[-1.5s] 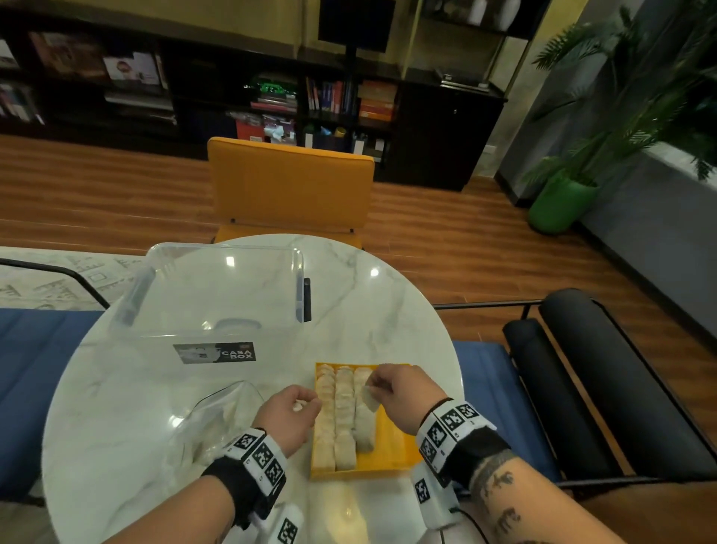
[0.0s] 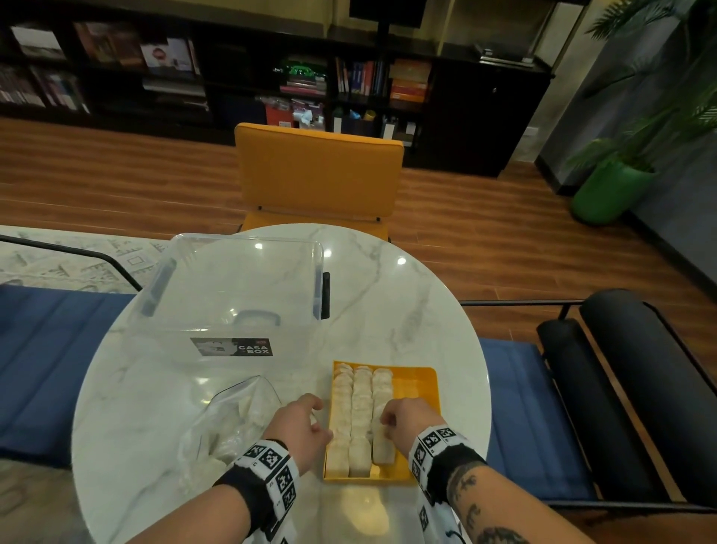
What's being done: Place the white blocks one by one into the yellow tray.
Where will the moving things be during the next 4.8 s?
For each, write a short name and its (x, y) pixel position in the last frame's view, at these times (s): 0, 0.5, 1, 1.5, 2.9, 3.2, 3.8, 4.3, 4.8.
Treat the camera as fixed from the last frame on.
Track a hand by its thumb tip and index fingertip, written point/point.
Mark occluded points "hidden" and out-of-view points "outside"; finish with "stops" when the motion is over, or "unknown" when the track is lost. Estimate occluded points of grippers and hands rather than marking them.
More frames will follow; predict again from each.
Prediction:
clear plastic bag: (227, 428) (227, 428) (227, 428) (227, 428) (227, 428) (227, 428) (227, 428) (227, 428) (262, 437)
white block: hidden (354, 394) (366, 394) (369, 392) (380, 458) stops
left hand: (330, 428)/(323, 403) (345, 435)/(364, 374) (354, 400)/(359, 388) (365, 399)/(369, 387) (336, 428)/(327, 393) (336, 430)/(328, 396) (336, 429)/(329, 397) (335, 424)/(330, 394) (218, 409)/(241, 392)
right hand: (391, 423)/(383, 416) (347, 403)/(354, 396) (376, 379)/(377, 364) (379, 382)/(378, 374) (409, 418)/(408, 402) (403, 425)/(398, 416) (399, 396)/(396, 386) (368, 462)/(375, 472) (373, 466)/(373, 472)

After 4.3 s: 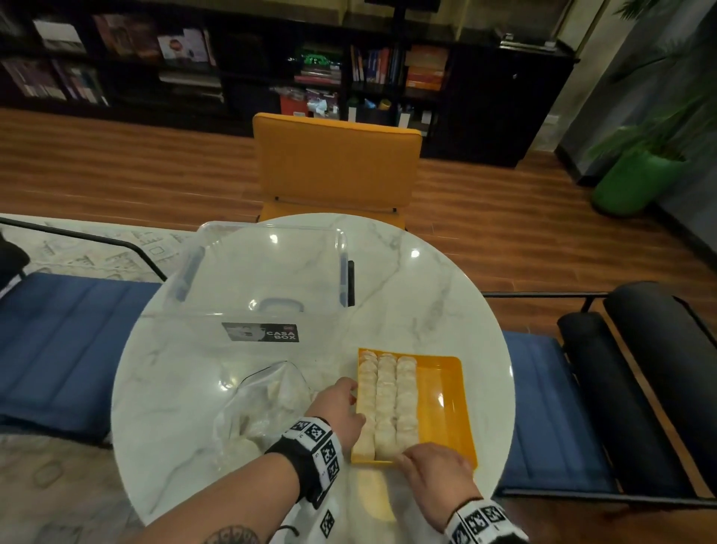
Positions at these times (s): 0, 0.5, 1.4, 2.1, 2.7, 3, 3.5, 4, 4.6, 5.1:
clear plastic bag: (260, 413) (292, 419) (277, 404) (287, 408) (265, 393) stops
white block: hidden hidden hidden hidden hidden (297, 378) (391, 354) (421, 348) (435, 381) (432, 399)
left hand: (361, 409)/(355, 380) (250, 391)/(271, 375) (298, 425)/(294, 383) (273, 391)/(275, 388) (268, 381)/(263, 385) (295, 352)/(293, 356) (393, 312)/(393, 324) (413, 337)/(412, 339) (382, 358)/(374, 355) (369, 380)/(355, 356)
right hand: (395, 446)/(400, 456) (399, 451)/(398, 456) (399, 450)/(399, 457) (398, 449)/(396, 461) (403, 457)/(396, 462) (397, 448)/(396, 453) (400, 349)/(402, 347) (415, 357)/(422, 352) (438, 376)/(442, 378) (432, 392)/(432, 391)

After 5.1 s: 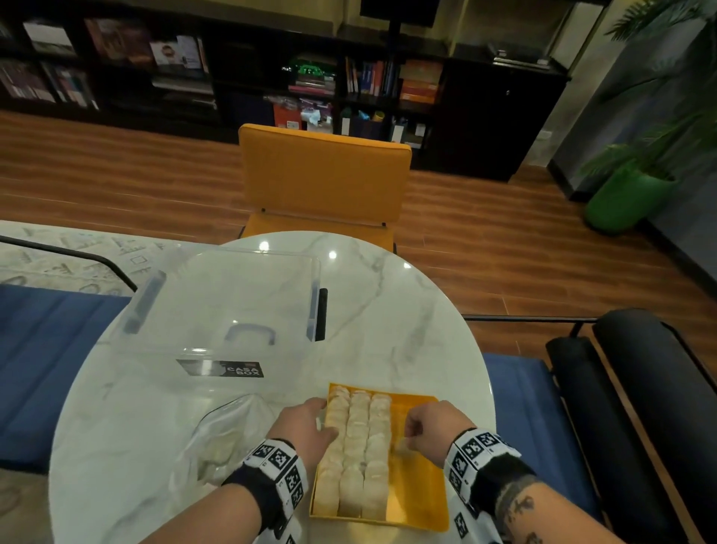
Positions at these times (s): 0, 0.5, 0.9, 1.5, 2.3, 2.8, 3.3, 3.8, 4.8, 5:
white block: (404, 445) (404, 439) (403, 435) (399, 419) (395, 414) hidden hidden hidden hidden (401, 407)
white block: hidden hidden hidden hidden hidden (348, 423) (369, 400) (397, 399) (397, 433) (410, 433)
left hand: (337, 423)/(324, 394) (337, 423)/(327, 394) (336, 422)/(326, 393) (336, 422)/(326, 391) (331, 400)/(325, 391) (347, 411)/(363, 397) (353, 395)/(354, 395) (362, 409)/(364, 398) (388, 433)/(381, 433) (347, 409)/(340, 401)
right hand: (404, 438)/(404, 436) (403, 399)/(403, 403) (412, 419)/(405, 419) (408, 404)/(404, 402) (393, 404)/(399, 403) (345, 430)/(353, 408) (355, 417)/(372, 401) (381, 416)/(390, 419) (401, 420)/(402, 418) (415, 426)/(415, 427)

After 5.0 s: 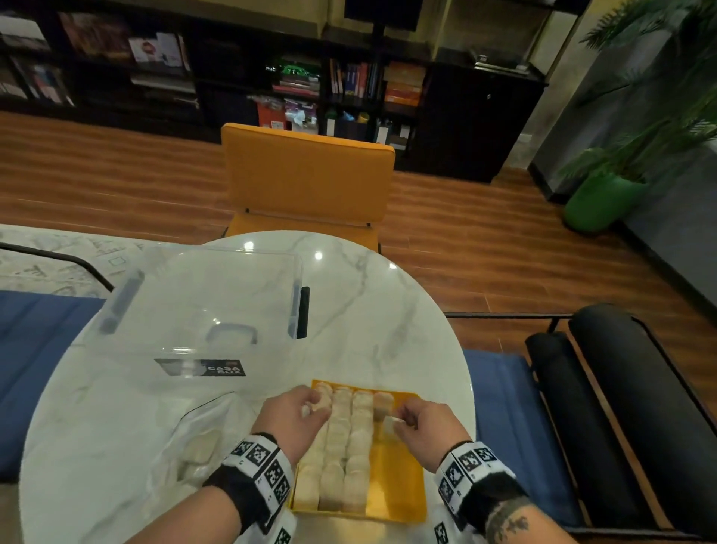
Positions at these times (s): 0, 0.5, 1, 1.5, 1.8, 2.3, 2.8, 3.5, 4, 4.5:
white block: (391, 427) (384, 422) (382, 415) (382, 413) (382, 413) (382, 415) (382, 416) (382, 416) (382, 416) hidden
white block: hidden hidden hidden (298, 400) (324, 411) (338, 425) (351, 419) (382, 412) (384, 448) (382, 425)
left hand: (329, 405)/(322, 397) (313, 417)/(306, 406) (313, 418)/(306, 404) (317, 399)/(315, 389) (329, 392)/(333, 371) (336, 414)/(346, 392) (350, 434)/(347, 424) (317, 410)/(316, 412) (309, 430)/(304, 410) (309, 433)/(305, 413)
right hand: (395, 420)/(396, 421) (394, 411)/(391, 408) (387, 405)/(388, 404) (384, 401)/(397, 403) (343, 405)/(346, 404) (356, 410)/(357, 414) (358, 393)/(360, 373) (395, 398)/(393, 399) (394, 432)/(387, 431) (387, 405)/(386, 403)

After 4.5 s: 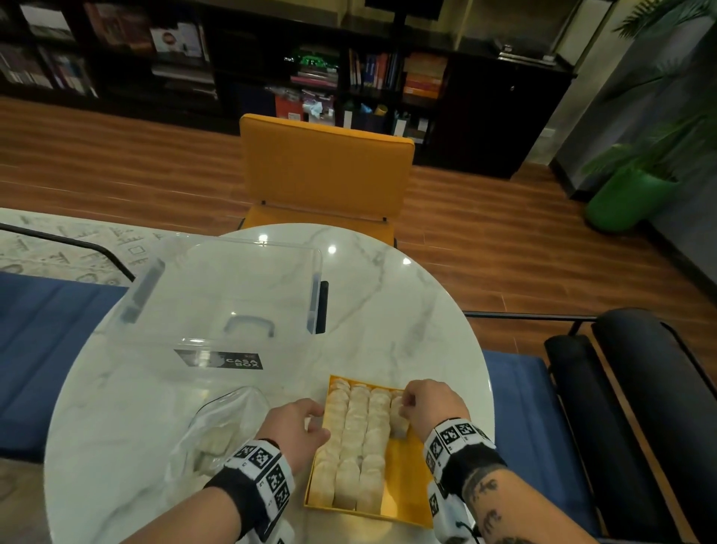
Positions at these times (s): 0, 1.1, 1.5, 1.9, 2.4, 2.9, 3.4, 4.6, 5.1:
white block: hidden (341, 425) (369, 410) (368, 419) (378, 431) (398, 422) (404, 470) hidden hidden
left hand: (325, 429)/(321, 408) (352, 433)/(345, 381) (359, 427)/(357, 408) (358, 402)/(360, 403) (380, 434)/(378, 436) (340, 405)/(341, 404) (326, 427)/(320, 412) (329, 389)/(328, 405) (348, 399)/(366, 405)
right hand: (405, 404)/(403, 402) (355, 425)/(343, 424) (392, 404)/(387, 417) (369, 442)/(375, 437) (391, 411)/(384, 414) (410, 408)/(404, 406) (413, 454)/(407, 452) (381, 403)/(390, 407) (346, 430)/(353, 422)

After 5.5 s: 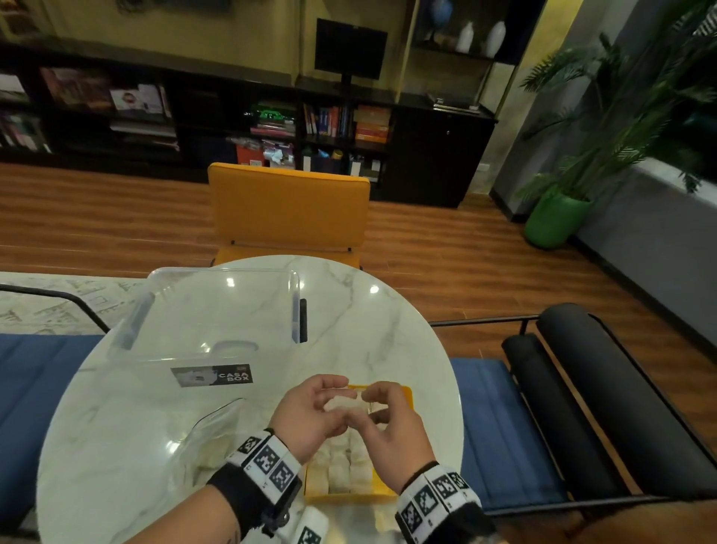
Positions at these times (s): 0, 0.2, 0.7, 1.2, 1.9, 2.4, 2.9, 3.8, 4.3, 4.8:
clear plastic bag: (213, 448) (213, 448) (213, 448) (213, 448) (213, 448) (213, 448) (213, 448) (233, 445) (234, 444) (237, 464)
white block: (345, 405) (353, 405) (366, 426) (370, 419) (382, 446) (381, 433) stops
left hand: (350, 414)/(346, 386) (357, 409)/(347, 375) (366, 419)/(360, 372) (361, 419)/(362, 379) (312, 427)/(314, 392) (314, 429)/(314, 393) (296, 415)/(303, 403) (248, 477)/(260, 421) (243, 459)/(249, 451) (223, 426)/(232, 422)
right hand: (350, 411)/(362, 394) (362, 410)/(364, 407) (368, 409)/(365, 405) (371, 403)/(367, 405) (387, 433)/(385, 431) (388, 412)/(382, 410) (341, 501)/(345, 489) (349, 499)/(341, 491) stops

